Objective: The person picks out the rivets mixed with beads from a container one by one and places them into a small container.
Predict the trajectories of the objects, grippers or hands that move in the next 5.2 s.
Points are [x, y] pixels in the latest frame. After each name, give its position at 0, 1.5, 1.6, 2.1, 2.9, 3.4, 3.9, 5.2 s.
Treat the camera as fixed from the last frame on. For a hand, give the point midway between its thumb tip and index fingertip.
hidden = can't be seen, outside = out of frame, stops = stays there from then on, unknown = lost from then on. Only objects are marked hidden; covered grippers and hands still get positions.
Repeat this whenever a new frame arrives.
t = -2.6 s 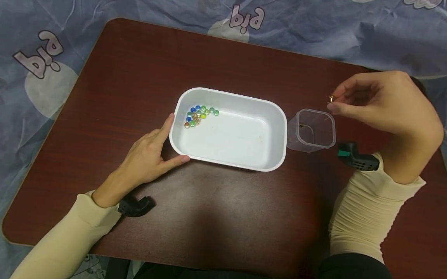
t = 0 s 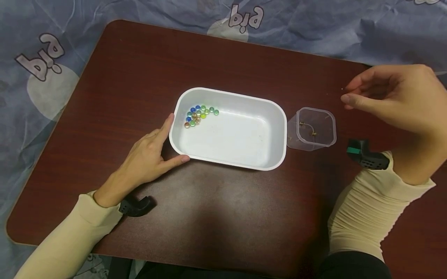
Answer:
right hand: [354, 97] [301, 89] [292, 89] [249, 83] [208, 101] [206, 117] [203, 121] [206, 122]

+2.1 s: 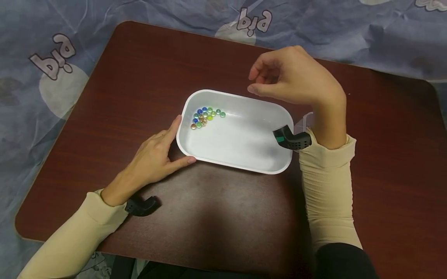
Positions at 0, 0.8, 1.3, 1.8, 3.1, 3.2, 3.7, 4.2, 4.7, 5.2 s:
small gold metal rivet: [201, 119] [201, 119] [201, 119] hidden [205, 120] [205, 120] [204, 118] [210, 111] [229, 105] [240, 113]
right hand: [258, 86] [216, 103] [212, 119] [210, 123] [213, 124] [213, 124] [211, 122] [218, 112] [237, 106] [251, 114]

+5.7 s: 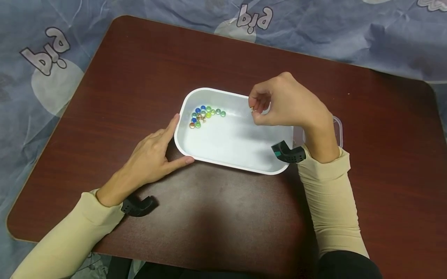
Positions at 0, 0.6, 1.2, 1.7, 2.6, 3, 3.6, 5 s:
small gold metal rivet: [252, 109] [274, 101] [291, 102] [307, 102] [344, 100] [361, 98] [313, 146] hidden
right hand: [262, 111] [285, 105] [302, 105] [316, 105] [352, 106] [368, 105] [377, 108] [336, 101]

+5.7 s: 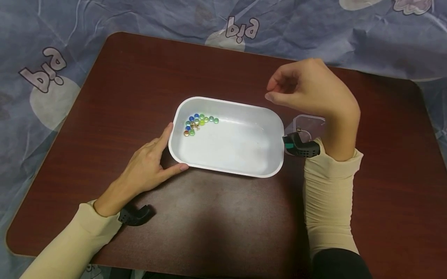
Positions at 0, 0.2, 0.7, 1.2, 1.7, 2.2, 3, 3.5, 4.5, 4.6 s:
right hand: [276, 95] [266, 93] [233, 81] [207, 105] [204, 124] [205, 128] [202, 129] [202, 130] [206, 127] [207, 128]

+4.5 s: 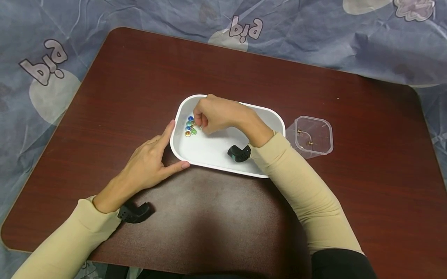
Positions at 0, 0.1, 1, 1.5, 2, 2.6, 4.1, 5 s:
small gold metal rivet: hidden hidden [201, 122] [209, 116] [217, 117] [226, 120] [272, 110] [315, 104]
right hand: [209, 126] [210, 126] [214, 121] [219, 116] [225, 118] [233, 121] [280, 112] [322, 108]

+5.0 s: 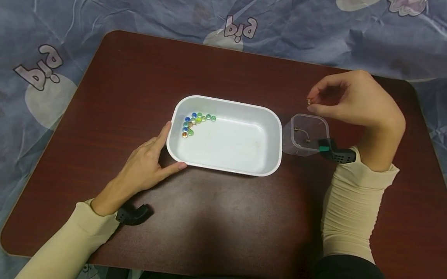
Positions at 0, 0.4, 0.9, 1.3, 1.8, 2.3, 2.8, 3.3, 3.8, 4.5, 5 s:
small gold metal rivet: [309, 102] [329, 100] [343, 99] [338, 104] hidden hidden hidden hidden hidden hidden hidden
right hand: [317, 106] [337, 104] [350, 104] [355, 103] [355, 103] [352, 101] [333, 101] [314, 100] [296, 99] [261, 103] [232, 95]

